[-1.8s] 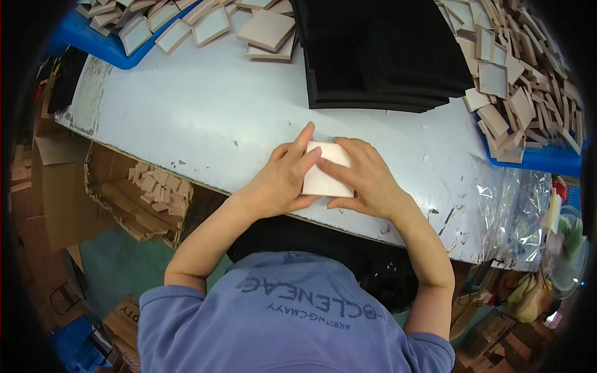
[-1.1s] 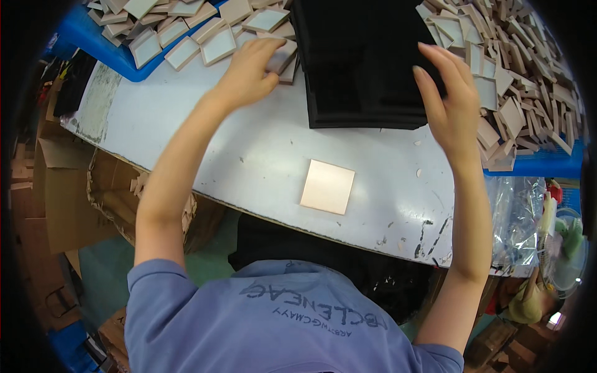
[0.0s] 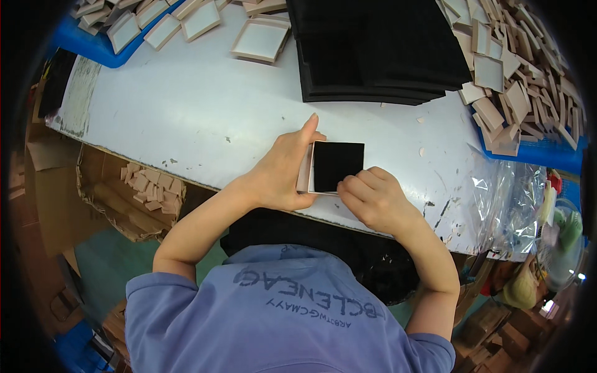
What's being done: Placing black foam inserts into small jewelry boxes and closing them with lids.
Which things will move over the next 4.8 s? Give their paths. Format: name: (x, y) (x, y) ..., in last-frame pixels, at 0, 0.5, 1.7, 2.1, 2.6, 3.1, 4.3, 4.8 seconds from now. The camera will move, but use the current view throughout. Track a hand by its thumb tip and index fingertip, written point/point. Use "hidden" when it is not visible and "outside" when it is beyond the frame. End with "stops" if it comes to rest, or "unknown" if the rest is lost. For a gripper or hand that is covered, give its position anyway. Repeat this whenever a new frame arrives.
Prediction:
pink box base: (319, 168) (323, 174) (315, 171) (315, 180) hidden hidden hidden hidden
black foam insert: (338, 166) (324, 175) (315, 169) (315, 182) hidden hidden hidden hidden
pink box lid: hidden hidden (366, 146) (324, 145) (314, 167) (317, 172) (317, 172) hidden
pink box base: (260, 40) (260, 40) (260, 40) (260, 40) (260, 40) (269, 35) (268, 38) (323, 170)
left hand: (313, 192)/(315, 115) (311, 208)/(325, 163) (302, 196)/(302, 146) (307, 196)/(296, 133) (300, 190)/(319, 146) (281, 59)/(280, 47) (266, 69)/(264, 54) (277, 165)/(275, 160)
right hand: (350, 202)/(346, 192) (458, 45)/(454, 36) (353, 172)/(379, 134) (324, 176)/(332, 141) (324, 202)/(306, 173) (342, 95)/(338, 68) (407, 227)/(408, 215) (402, 78)/(409, 21)

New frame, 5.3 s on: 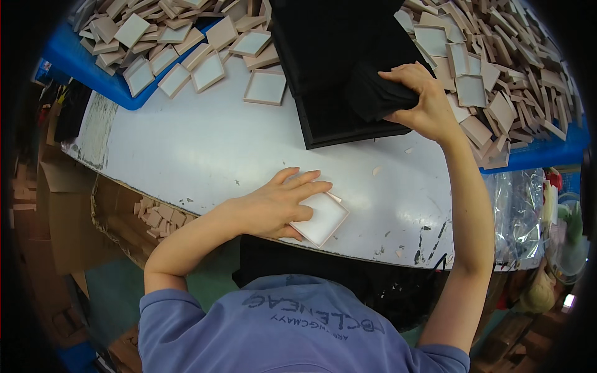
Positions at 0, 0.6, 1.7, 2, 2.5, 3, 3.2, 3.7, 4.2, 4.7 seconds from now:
pink box base: (319, 217) (315, 209) (311, 206) (314, 205) (312, 206) (319, 215) stops
stack of black foam inserts: (381, 91) (355, 125) hidden hidden hidden (419, 189) (435, 190) (438, 168) hidden hidden
black foam insert: hidden hidden hidden (316, 203) (313, 205) (321, 215) stops
black foam insert: hidden hidden hidden (360, 164) (360, 164) (360, 164) (359, 150) (352, 149) hidden hidden
left hand: (296, 240)/(294, 221) (298, 239)/(288, 215) (309, 234)/(300, 206) (312, 232)/(299, 175) (313, 236)/(316, 197) (338, 213)/(344, 175) (353, 187)/(361, 168) (346, 181)/(346, 180) (286, 27)/(276, 38) (312, 237)/(318, 191)
right hand: (389, 112)/(384, 77) (368, 146)/(361, 107) (394, 150)/(393, 138) (322, 232)/(318, 224) (370, 221)/(389, 166) (406, 199)/(419, 150) (447, 197)/(428, 147) (466, 178)/(441, 147) (430, 56)/(440, 48) (380, 218)/(394, 184)

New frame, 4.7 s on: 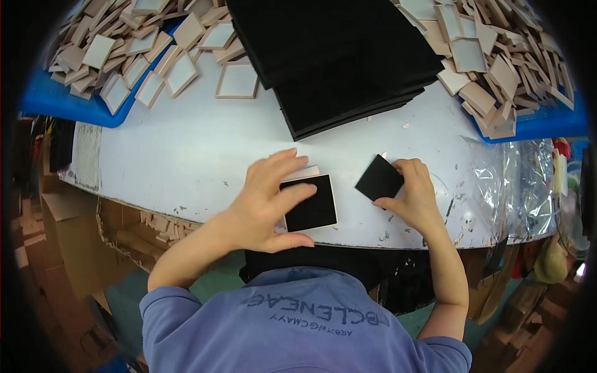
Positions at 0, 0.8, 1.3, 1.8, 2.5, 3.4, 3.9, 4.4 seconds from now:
pink box base: (237, 81) (221, 114) (318, 208) (313, 203) (310, 199) (310, 199) (297, 209) hidden
pink box lid: hidden hidden hidden (448, 137) (432, 154) (439, 140) (312, 191) (322, 186)
left hand: (309, 234)/(308, 186) (230, 135)/(212, 129) (306, 236)/(315, 208) (306, 230)/(313, 203) (309, 227)/(309, 199) (311, 227)/(317, 191) (310, 225)/(282, 179) (304, 209)/(316, 177)
right hand: (383, 201)/(394, 164) (427, 63)/(439, 47) (475, 78)/(474, 73) (469, 137)/(466, 144) (408, 38)/(410, 34) (436, 161)/(450, 132) (327, 222)/(310, 184) (325, 226)/(312, 184)

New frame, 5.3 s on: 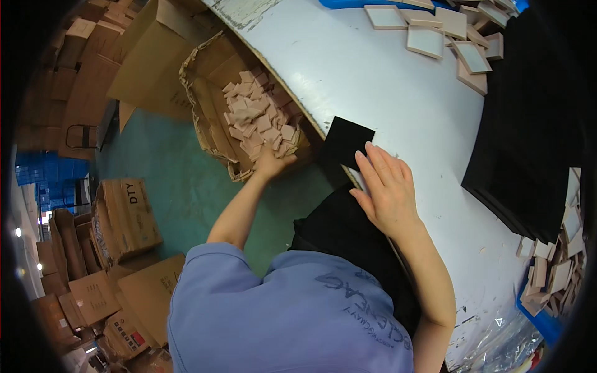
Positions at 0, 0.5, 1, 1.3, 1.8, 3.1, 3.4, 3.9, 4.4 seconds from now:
black foam insert: (348, 143) (359, 143) (405, 159) (426, 174) (422, 173) (455, 216) (473, 234) (442, 226) (439, 228)
blue plastic crate: (359, 3) (359, 3) (359, 3) (359, 3) outside outside stops
pink box base: hidden hidden hidden hidden hidden (428, 140) (459, 192) (447, 230) (443, 230)
left hand: (290, 148)/(276, 134) (297, 169)/(294, 167) (297, 203)/(290, 200) outside outside (409, 141)/(426, 106) (412, 194)/(456, 157) (403, 230)/(448, 193) (394, 235)/(429, 211)
right hand: (361, 191)/(364, 156) (358, 171)/(369, 149) (415, 180)/(417, 174) (434, 192)/(436, 191) (426, 192)/(430, 191) (449, 230)/(457, 225) (459, 258)/(469, 254) (420, 251)/(421, 240) (538, 251)/(547, 247)

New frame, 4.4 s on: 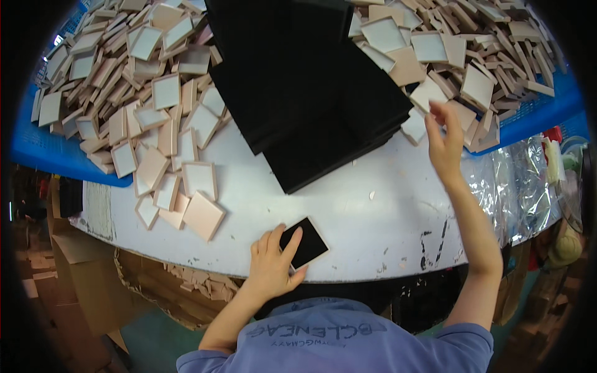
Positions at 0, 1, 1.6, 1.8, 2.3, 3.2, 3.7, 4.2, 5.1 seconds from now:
pink box lid: hidden hidden (368, 229) (366, 228) (350, 219) (306, 250) (306, 250) hidden hidden
pink box base: (203, 215) (203, 215) (203, 215) (203, 215) (203, 215) (203, 215) (208, 217) (315, 253) (306, 255)
black foam insert: hidden hidden hidden hidden hidden hidden hidden (329, 149) (309, 251)
left hand: (302, 268)/(298, 232) (302, 268)/(289, 237) (302, 259)/(288, 225) (300, 261)/(283, 233) (297, 264)/(287, 231) (262, 244)/(233, 203) (224, 226)/(205, 189) (313, 270)/(303, 247) (309, 271)/(290, 231)
right hand: (420, 119)/(424, 104) (390, 72)/(399, 51) (392, 220)/(389, 216) (370, 246)/(372, 212) (351, 241)/(349, 201) (321, 243)/(306, 210) (347, 146)/(345, 146) (346, 146)/(344, 144) (378, 229)/(379, 209)

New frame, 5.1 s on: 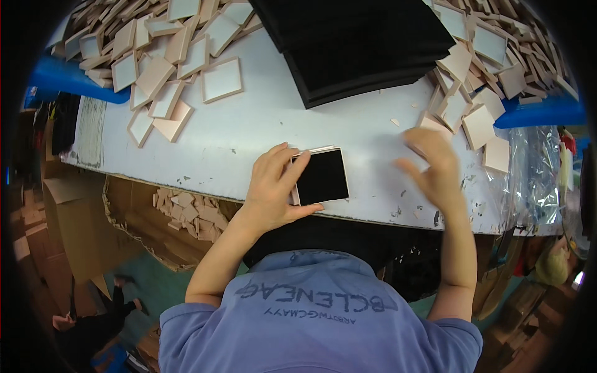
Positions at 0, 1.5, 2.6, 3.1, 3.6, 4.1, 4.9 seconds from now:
pink box lid: (434, 126) (314, 169) hidden hidden (326, 143) stops
pink box base: (222, 80) (222, 80) (314, 168) (313, 162) (316, 171) (314, 169) (305, 171)
black foam insert: hidden hidden (330, 81) (347, 146) (316, 174) (320, 168) (310, 190)
pink box lid: hidden hidden hidden hidden hidden (457, 113) (322, 160)
left hand: (316, 203)/(304, 148) (312, 197)/(313, 148) (322, 199)/(315, 184) (313, 190)/(302, 116) (316, 205)/(300, 138) (319, 203)/(314, 152) (314, 200)/(289, 133)
right hand: (400, 168)/(406, 143) (323, 202)/(315, 162) (352, 78)/(351, 80) (376, 160)/(369, 153) (399, 141)/(407, 122) (468, 113)/(472, 105) (326, 205)/(312, 137)

